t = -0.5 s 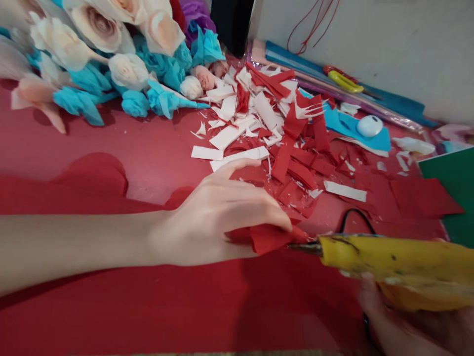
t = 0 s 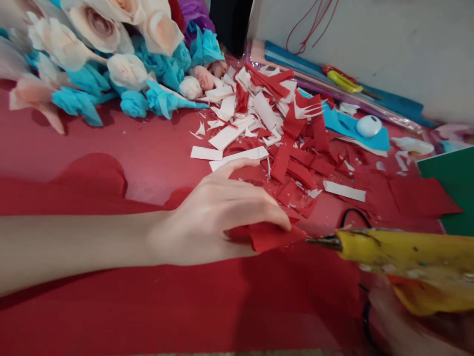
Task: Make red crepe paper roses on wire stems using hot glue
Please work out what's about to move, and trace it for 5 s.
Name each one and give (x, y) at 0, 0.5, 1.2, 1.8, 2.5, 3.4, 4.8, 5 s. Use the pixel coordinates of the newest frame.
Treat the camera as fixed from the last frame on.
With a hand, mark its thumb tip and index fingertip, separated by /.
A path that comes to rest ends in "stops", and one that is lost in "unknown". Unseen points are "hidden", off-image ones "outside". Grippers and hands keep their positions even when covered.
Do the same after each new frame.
red crepe paper rose on wire stem: (271, 236) (271, 235) (271, 233) (272, 241) (269, 247) (272, 254) (302, 224) (302, 226)
left hand: (278, 236)/(286, 234) (281, 243)/(287, 232) (273, 235)/(284, 229) (277, 244)/(287, 236) (284, 251)/(289, 243) (288, 266)/(292, 252) (301, 263)/(329, 243) (301, 263)/(328, 250)

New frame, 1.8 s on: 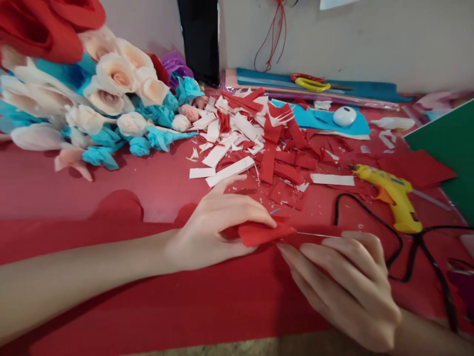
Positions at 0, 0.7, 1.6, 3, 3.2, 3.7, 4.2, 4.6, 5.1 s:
red crepe paper rose on wire stem: (263, 233) (261, 239) (263, 244) (281, 214) (281, 216) (280, 221) (278, 223) (283, 210) (273, 230)
left hand: (266, 234)/(273, 227) (269, 239)/(274, 232) (273, 249)/(276, 239) (283, 245)/(303, 225) (282, 245)/(303, 231) (279, 244)/(301, 231) (272, 236)/(297, 243) (267, 221)/(281, 173) (275, 258)/(289, 252)
right hand: (296, 251)/(283, 248) (292, 251)/(287, 248) (290, 247)/(285, 225) (283, 247)/(279, 239) (283, 249)/(281, 242) (279, 254)/(281, 246) (281, 256)/(277, 246) (299, 244)/(295, 244) (294, 251)/(293, 253)

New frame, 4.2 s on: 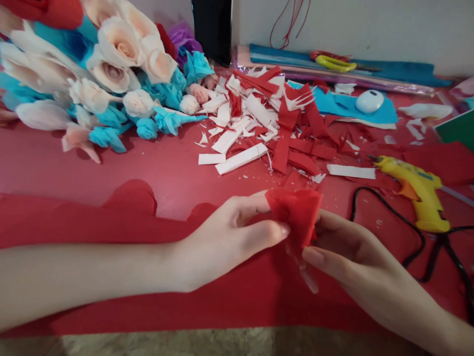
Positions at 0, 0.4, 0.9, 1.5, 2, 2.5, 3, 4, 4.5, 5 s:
red crepe paper rose on wire stem: (298, 214) (303, 200) (292, 222) (303, 235) (290, 215) (303, 242) (306, 244) (310, 186) stops
left hand: (291, 227)/(321, 236) (289, 211)/(312, 156) (296, 251)/(312, 245) (294, 235)/(320, 230) (289, 243)/(326, 250) (293, 236)/(329, 237) (292, 232)/(317, 241) (295, 209)/(310, 191) (290, 198)/(300, 194) (292, 208)/(259, 202)
right hand: (300, 249)/(295, 238) (321, 237)/(316, 237) (315, 244)/(313, 246) (313, 248)/(310, 245) (316, 244)/(312, 245) (306, 250)/(301, 249) (303, 254)/(297, 246) (321, 208)/(319, 208) stops

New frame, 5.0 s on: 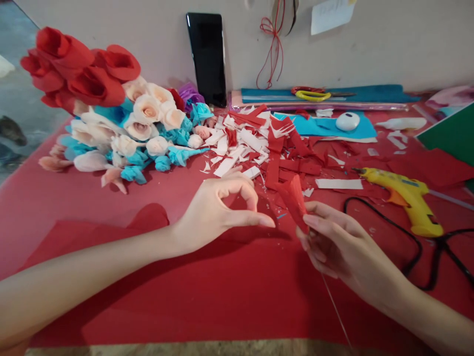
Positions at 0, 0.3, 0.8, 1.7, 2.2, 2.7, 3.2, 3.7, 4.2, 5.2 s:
red crepe paper rose on wire stem: (294, 200) (295, 200) (295, 199) (294, 200) (294, 200) (292, 199) (293, 199) (293, 198) (292, 203) (270, 231)
left hand: (274, 220)/(249, 217) (259, 183)/(241, 207) (268, 204)/(255, 212) (266, 207)/(271, 211) (268, 203)/(268, 210) (261, 200)/(272, 201) (264, 206)/(269, 206) (264, 208)/(266, 210) (264, 212)/(265, 214) (283, 250)/(289, 225)
right hand: (302, 216)/(305, 219) (303, 216)/(305, 220) (303, 216)/(306, 218) (302, 217)/(303, 218) (301, 216)/(303, 218) (301, 216)/(304, 218) (300, 216)/(304, 218) (301, 217)/(305, 219) (300, 218)/(301, 218) (295, 251)/(292, 234)

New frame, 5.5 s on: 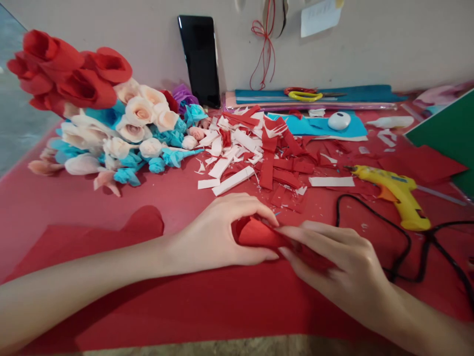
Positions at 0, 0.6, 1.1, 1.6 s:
left hand: (277, 253)/(277, 229) (272, 247)/(276, 236) (268, 238)/(273, 230) (266, 238)/(270, 230)
right hand: (290, 250)/(280, 237) (286, 248)/(276, 239) (323, 232)/(317, 228) (403, 196)/(406, 190)

